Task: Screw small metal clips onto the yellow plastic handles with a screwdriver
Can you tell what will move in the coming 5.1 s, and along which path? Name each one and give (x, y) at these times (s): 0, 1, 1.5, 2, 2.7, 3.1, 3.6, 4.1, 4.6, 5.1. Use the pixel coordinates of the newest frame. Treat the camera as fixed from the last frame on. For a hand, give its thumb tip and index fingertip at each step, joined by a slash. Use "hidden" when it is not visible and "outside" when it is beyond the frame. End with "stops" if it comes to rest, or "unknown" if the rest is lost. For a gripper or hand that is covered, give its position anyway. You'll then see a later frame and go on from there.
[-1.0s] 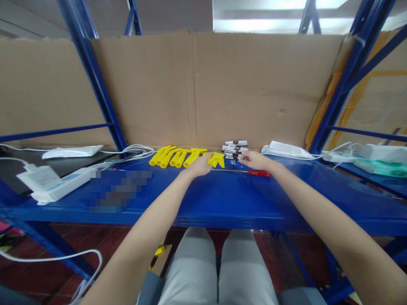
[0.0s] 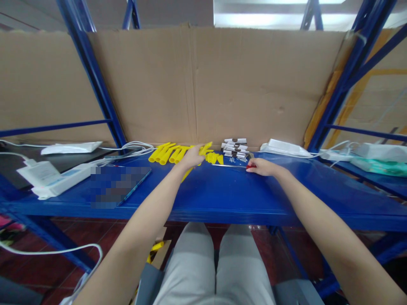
yellow plastic handle: (200, 159) (191, 167) (191, 168) (192, 168) (193, 168) (192, 168) (192, 168) (193, 168) (192, 166) (192, 164)
red-handled screwdriver: (248, 167) (244, 158) (243, 160) (243, 160) (243, 160) (243, 160) (243, 160) (242, 160) (242, 157) (242, 155)
right hand: (247, 169)/(248, 169) (245, 161)/(247, 162) (243, 163)/(244, 164) (243, 163)/(245, 163) (243, 163)/(245, 164) (243, 163)/(246, 163) (243, 163)/(246, 164) (243, 163)/(245, 163) (243, 161)/(243, 160) (242, 158)/(243, 157)

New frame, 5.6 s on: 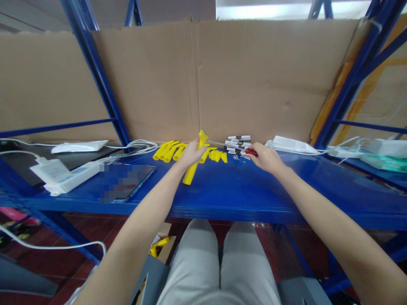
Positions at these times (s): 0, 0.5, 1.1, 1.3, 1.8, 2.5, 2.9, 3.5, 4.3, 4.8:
red-handled screwdriver: (246, 150) (246, 148) (246, 151) (246, 151) (244, 153) (243, 153) (243, 152) (245, 154) (242, 156) (241, 158)
left hand: (206, 147)/(205, 145) (206, 146)/(206, 145) (208, 147)/(206, 144) (208, 146)/(207, 143) (208, 144)/(206, 138) (207, 147)/(207, 139) (207, 147)/(208, 141) (208, 148)/(209, 142) (207, 148)/(209, 139) (207, 148)/(208, 138)
right hand: (247, 153)/(248, 151) (248, 151)/(248, 150) (247, 154)/(249, 149) (245, 155)/(248, 148) (244, 156)/(245, 155) (244, 156)/(244, 155) (243, 156)/(243, 155) (244, 157)/(245, 154) (240, 159)/(241, 162) (237, 162)/(241, 163)

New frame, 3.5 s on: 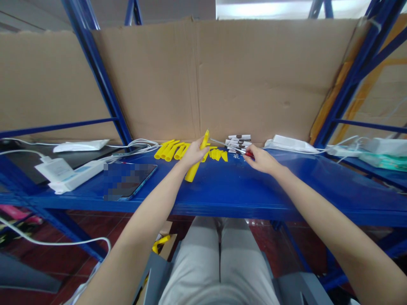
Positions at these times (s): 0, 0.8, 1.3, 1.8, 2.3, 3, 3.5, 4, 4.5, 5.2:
right hand: (244, 155)/(245, 153) (241, 158)/(241, 160) (238, 160)/(241, 162) (237, 160)/(241, 161) (236, 160)/(241, 161) (237, 159)/(241, 163) (237, 159)/(242, 161) stops

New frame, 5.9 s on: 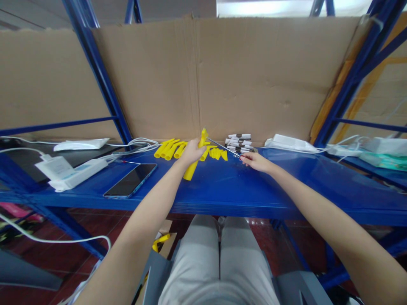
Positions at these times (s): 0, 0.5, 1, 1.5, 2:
left hand: (204, 147)/(206, 146) (204, 148)/(206, 145) (204, 148)/(206, 147) (204, 154)/(206, 154) (203, 156)/(203, 156)

